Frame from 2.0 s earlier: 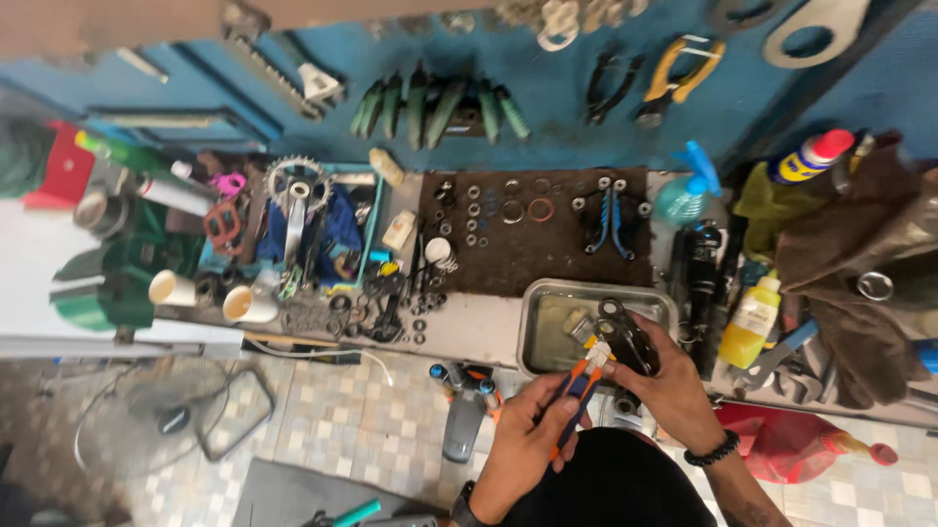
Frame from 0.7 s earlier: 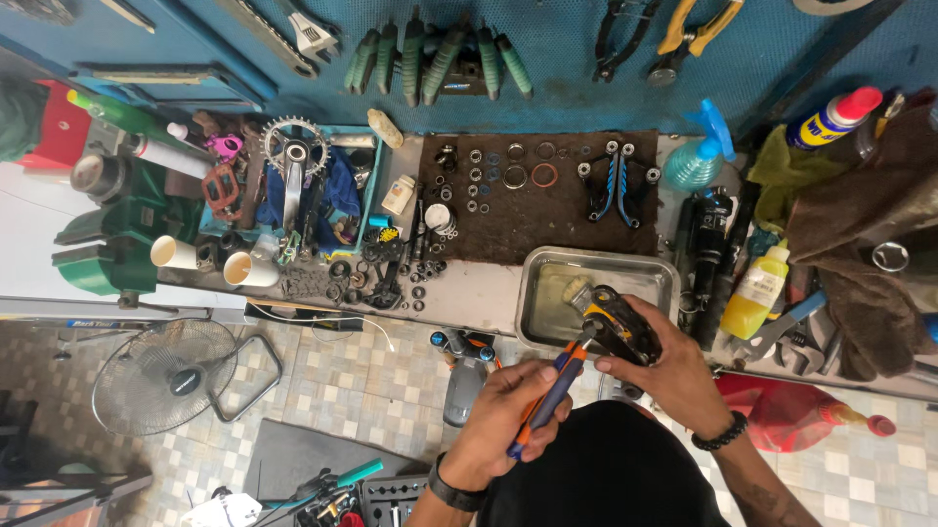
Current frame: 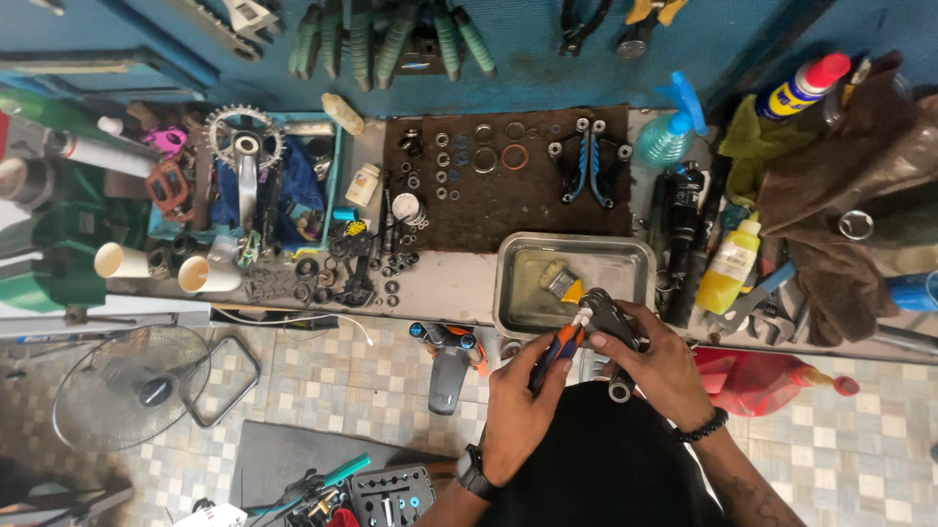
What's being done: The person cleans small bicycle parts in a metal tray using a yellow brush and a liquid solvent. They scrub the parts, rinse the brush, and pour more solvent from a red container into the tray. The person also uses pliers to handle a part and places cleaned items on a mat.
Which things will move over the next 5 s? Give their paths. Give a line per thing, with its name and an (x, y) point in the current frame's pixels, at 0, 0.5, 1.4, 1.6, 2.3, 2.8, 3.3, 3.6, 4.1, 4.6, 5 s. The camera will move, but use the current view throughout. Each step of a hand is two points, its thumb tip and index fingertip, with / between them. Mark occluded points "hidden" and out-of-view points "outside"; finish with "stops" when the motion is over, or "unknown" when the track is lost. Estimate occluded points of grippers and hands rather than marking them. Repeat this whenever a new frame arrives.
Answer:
orange and blue utility knife: (560, 348) (597, 289) (556, 323) (563, 342) (593, 360) (573, 379) (587, 361) (586, 360) (519, 270) (443, 290) (443, 290)
black bicycle suspension link: (617, 329) (697, 343) (641, 342) (661, 318) (645, 320) (649, 321) (630, 337) (633, 340) (678, 363) (707, 361) (718, 368)
yellow-handled brush: (573, 293) (573, 293) (573, 293) (573, 293) (573, 293) (573, 293) (573, 293) (573, 293) (573, 293) (573, 293) (585, 276)
left hand: (565, 360)/(556, 336) (596, 296)/(595, 295) (562, 337)/(568, 320) (574, 360)/(576, 339) (600, 375)/(604, 354) (582, 368)/(591, 373) (596, 377)/(579, 336) (597, 370)/(582, 331) (531, 280)/(516, 259) (529, 314)/(543, 303) (571, 291)/(582, 274)
right hand: (597, 337)/(615, 309) (671, 346)/(711, 324) (662, 311)/(644, 324) (637, 340)/(660, 333) (628, 356)/(647, 335) (620, 360)/(647, 339) (613, 362)/(637, 347) (615, 363)/(644, 359) (662, 391)/(680, 360) (711, 386)/(729, 355) (712, 408)/(726, 376)

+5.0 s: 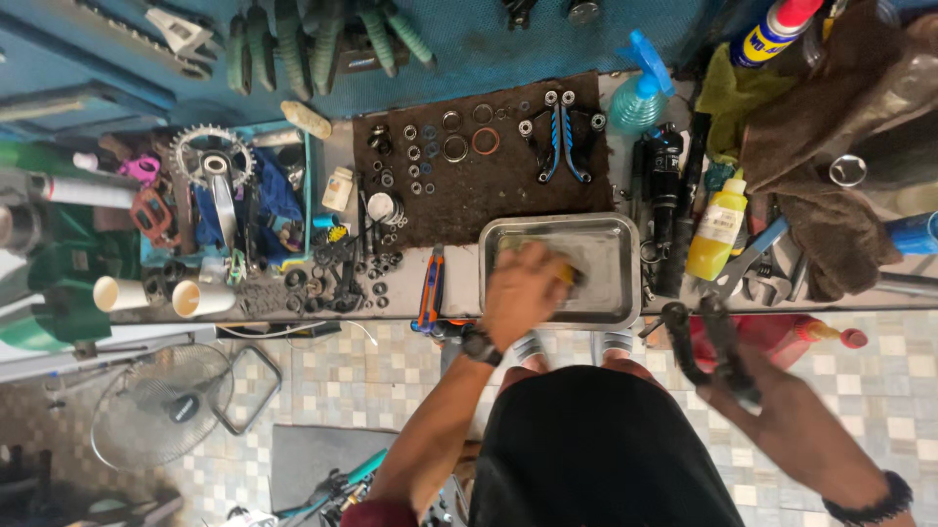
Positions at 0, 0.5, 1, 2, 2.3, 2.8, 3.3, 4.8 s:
black bicycle suspension link: (709, 348) (544, 353) (544, 312) stops
yellow-handled brush: (560, 271) (490, 259) (505, 273) (537, 260) (533, 262) (520, 261) (521, 279) (524, 264)
left hand: (555, 284)/(563, 265) (501, 263)/(501, 252) (519, 279)/(518, 270) (546, 277)/(539, 271) (542, 278)/(530, 279) (531, 280)/(525, 276) (519, 286)/(515, 279) (535, 272)/(528, 281)
right hand: (706, 391)/(720, 355) (542, 369)/(547, 342) (537, 342)/(550, 315) (551, 340)/(552, 318) stops

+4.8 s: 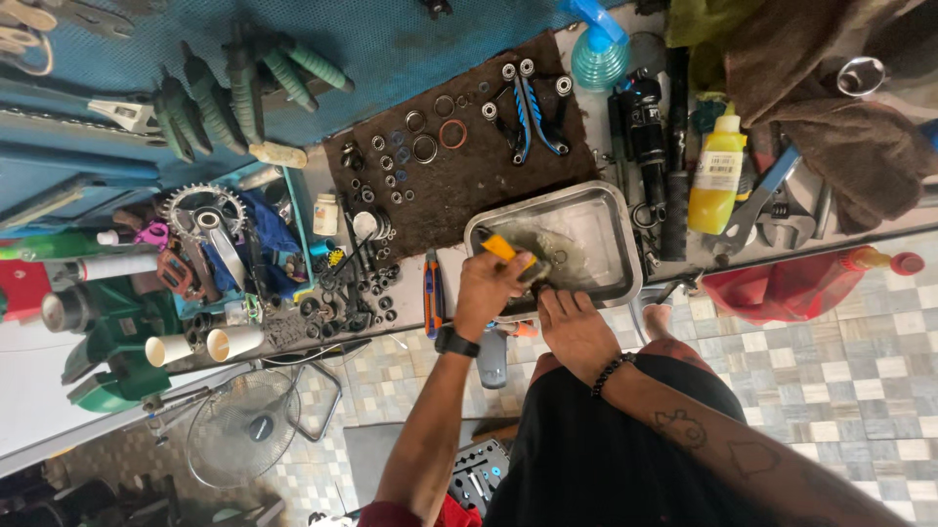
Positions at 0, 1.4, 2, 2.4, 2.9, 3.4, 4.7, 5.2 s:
yellow-handled brush: (506, 252) (503, 254) (498, 255) (492, 254) (506, 248) (477, 248) (492, 251) (562, 248)
left hand: (523, 255)/(521, 264) (521, 264)/(521, 263) (520, 264)/(516, 263) (522, 265)/(519, 271) (525, 261)/(519, 266) (493, 248)/(477, 272) (515, 250)/(513, 246) (577, 257)/(561, 256)

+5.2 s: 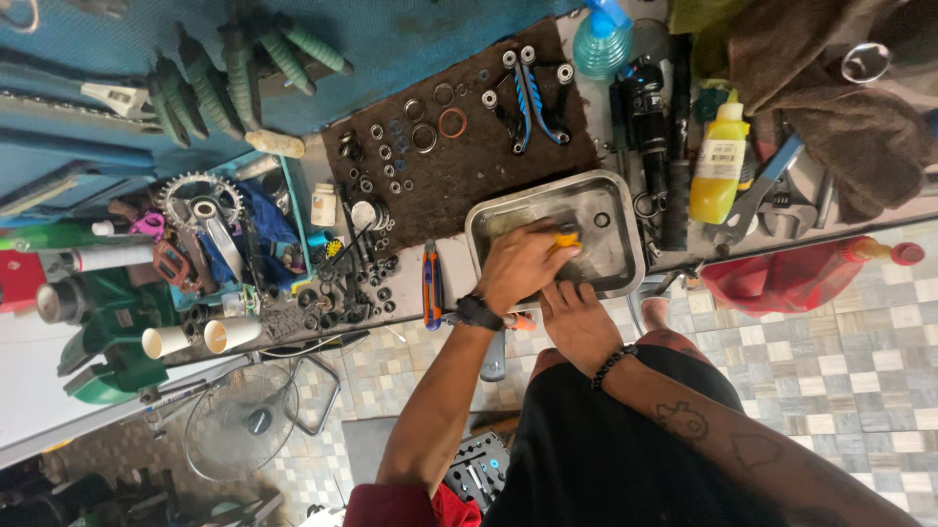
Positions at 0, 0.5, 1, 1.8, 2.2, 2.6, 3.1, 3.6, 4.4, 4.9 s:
black bicycle suspension link: (538, 277) (539, 280) (541, 284) (541, 284) (536, 276) (542, 293) (535, 270) (533, 267) (534, 257) (537, 261)
yellow-handled brush: (561, 240) (574, 215) (510, 250) (506, 243) (497, 248) (478, 278) (462, 267) (487, 268) (489, 283) (494, 282)
left hand: (576, 249)/(560, 248) (583, 226)/(570, 227) (527, 256)/(524, 249) (529, 248)/(526, 243) (509, 252)/(506, 241) (487, 277)/(484, 264) (480, 266)/(478, 262) (501, 265)/(510, 269) (507, 279)/(502, 270) (514, 276)/(507, 268)
right hand: (556, 317)/(554, 295) (555, 317)/(551, 293) (557, 317)/(553, 293) (557, 315)/(552, 290) (558, 313)/(553, 289) (561, 317)/(554, 289) (552, 291)/(539, 259) (556, 286)/(534, 256) (556, 272)/(537, 243) (559, 273)/(543, 248)

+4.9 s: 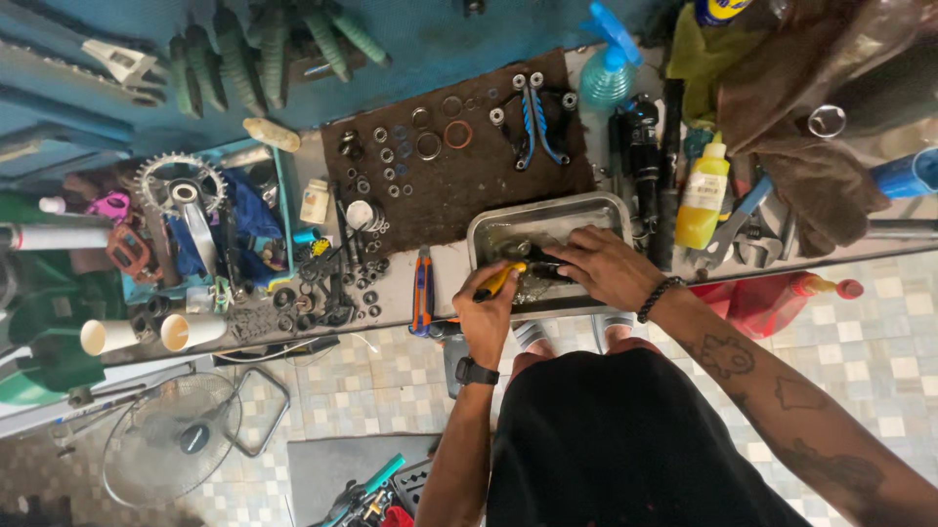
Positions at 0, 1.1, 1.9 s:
right hand: (561, 275)/(547, 250) (576, 282)/(547, 263) (589, 281)/(549, 269)

